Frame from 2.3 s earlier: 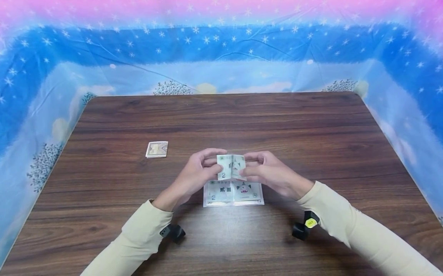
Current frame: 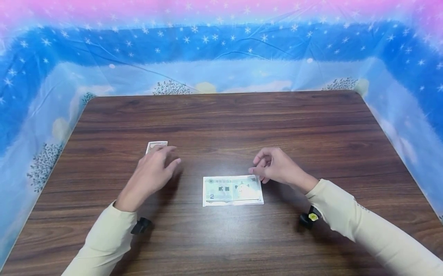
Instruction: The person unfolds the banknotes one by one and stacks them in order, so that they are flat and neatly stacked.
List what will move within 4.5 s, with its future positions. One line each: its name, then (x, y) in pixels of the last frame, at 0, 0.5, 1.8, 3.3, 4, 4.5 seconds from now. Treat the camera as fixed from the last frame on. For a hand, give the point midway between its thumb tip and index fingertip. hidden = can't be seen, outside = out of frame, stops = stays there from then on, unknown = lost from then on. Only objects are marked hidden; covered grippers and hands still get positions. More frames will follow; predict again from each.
small brown banknote: (156, 146) (164, 149) (219, 150) (226, 155) (228, 162) (230, 162)
left hand: (176, 154) (169, 160) (218, 162) (215, 152) (224, 155) (220, 157)
right hand: (247, 167) (244, 152) (228, 148) (229, 154) (223, 162) (231, 162)

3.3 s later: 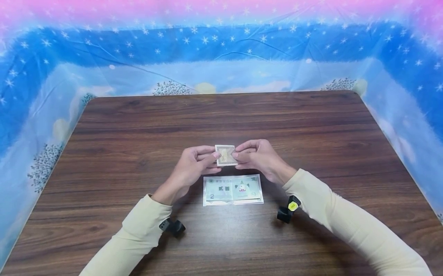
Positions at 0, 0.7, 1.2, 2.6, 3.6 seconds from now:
small brown banknote: (226, 155) (228, 161) (229, 162) (232, 185) (231, 189)
left hand: (215, 152) (224, 155) (220, 157) (214, 180) (213, 184)
right hand: (229, 154) (223, 162) (231, 162) (246, 182) (244, 183)

